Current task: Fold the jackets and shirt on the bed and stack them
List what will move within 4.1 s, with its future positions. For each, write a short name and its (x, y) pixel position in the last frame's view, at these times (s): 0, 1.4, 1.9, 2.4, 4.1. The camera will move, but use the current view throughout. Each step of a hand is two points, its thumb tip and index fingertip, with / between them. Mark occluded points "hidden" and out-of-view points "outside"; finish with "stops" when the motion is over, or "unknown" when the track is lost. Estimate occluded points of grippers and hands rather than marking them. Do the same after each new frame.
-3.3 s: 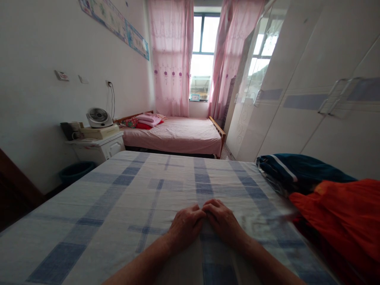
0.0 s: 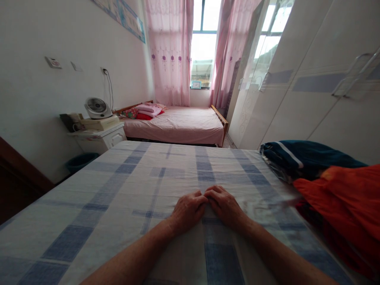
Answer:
orange printed shirt: (348, 204) (334, 213) (270, 194) (194, 171) (39, 182)
right hand: (209, 198)/(204, 200) (319, 153)/(307, 156) (267, 175)/(261, 173) (277, 187)/(270, 183) (262, 190)/(257, 188)

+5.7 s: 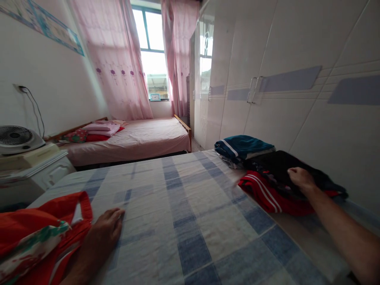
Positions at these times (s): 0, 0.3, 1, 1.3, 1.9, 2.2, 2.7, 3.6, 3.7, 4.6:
black jacket with red accents: (291, 173) (281, 170) (177, 221) (177, 219) (156, 192) (135, 199) (140, 212) hidden hidden (22, 231)
left hand: (120, 219)/(124, 212) (120, 219)/(125, 211) (120, 219)/(126, 212) (124, 196)/(131, 194) (126, 127)/(126, 132) (118, 150)/(114, 156) (107, 177)/(105, 183) unknown
right hand: (285, 166)/(286, 172) (239, 142)/(238, 145) (201, 170)/(201, 172) (219, 176)/(217, 175) (217, 178)/(214, 178) stops

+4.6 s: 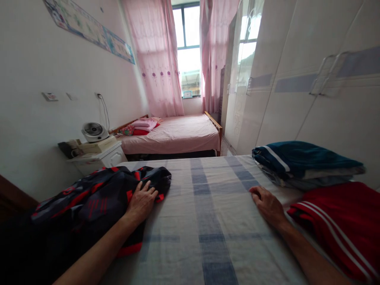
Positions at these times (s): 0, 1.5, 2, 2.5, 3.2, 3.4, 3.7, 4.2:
black jacket with red accents: (89, 210) (84, 220) stops
red and navy jacket with white stripes: (341, 226) hidden hidden hidden (222, 222) (222, 222) (223, 216) (214, 189)
left hand: (152, 196)/(158, 194) (187, 215)/(192, 204) (189, 215)/(192, 205) (189, 215)/(192, 206) (185, 209)/(187, 203) (192, 213)/(192, 217) (201, 206)/(194, 211) (191, 138)/(185, 150)

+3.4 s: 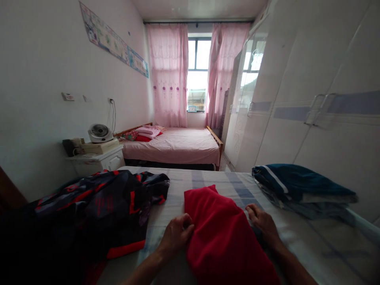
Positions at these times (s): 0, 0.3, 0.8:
red and navy jacket with white stripes: (223, 237) (224, 231) (223, 198)
left hand: (192, 226)/(193, 230) (202, 219)/(194, 224) (204, 152)/(197, 161)

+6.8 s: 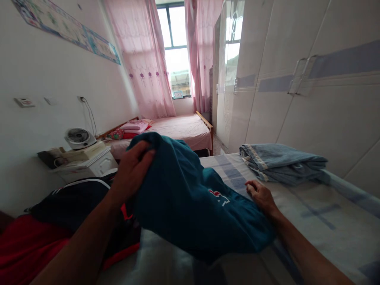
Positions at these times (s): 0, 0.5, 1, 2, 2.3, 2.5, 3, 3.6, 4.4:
teal and white jacket: (193, 202) (194, 232) (155, 197) (100, 199) stops
light blue checked shirt: (282, 164) (282, 164) (282, 164) (282, 164) (282, 164) (282, 164) (274, 159) (225, 213) (250, 221)
left hand: (147, 147)/(146, 151) (177, 202)/(174, 181) (141, 163)/(141, 157) (137, 206)/(138, 191) (184, 211)/(189, 207) (185, 212)/(189, 210) (184, 212)/(189, 209) (176, 200)/(180, 196) (241, 206)/(229, 188)
right hand: (248, 187)/(245, 186) (247, 186)/(244, 186) (247, 186)/(245, 186) (246, 186)/(243, 185) (251, 180)/(246, 181) (273, 161)/(272, 157) (284, 150)/(281, 151) (231, 222)/(229, 227) (272, 191)/(267, 191)

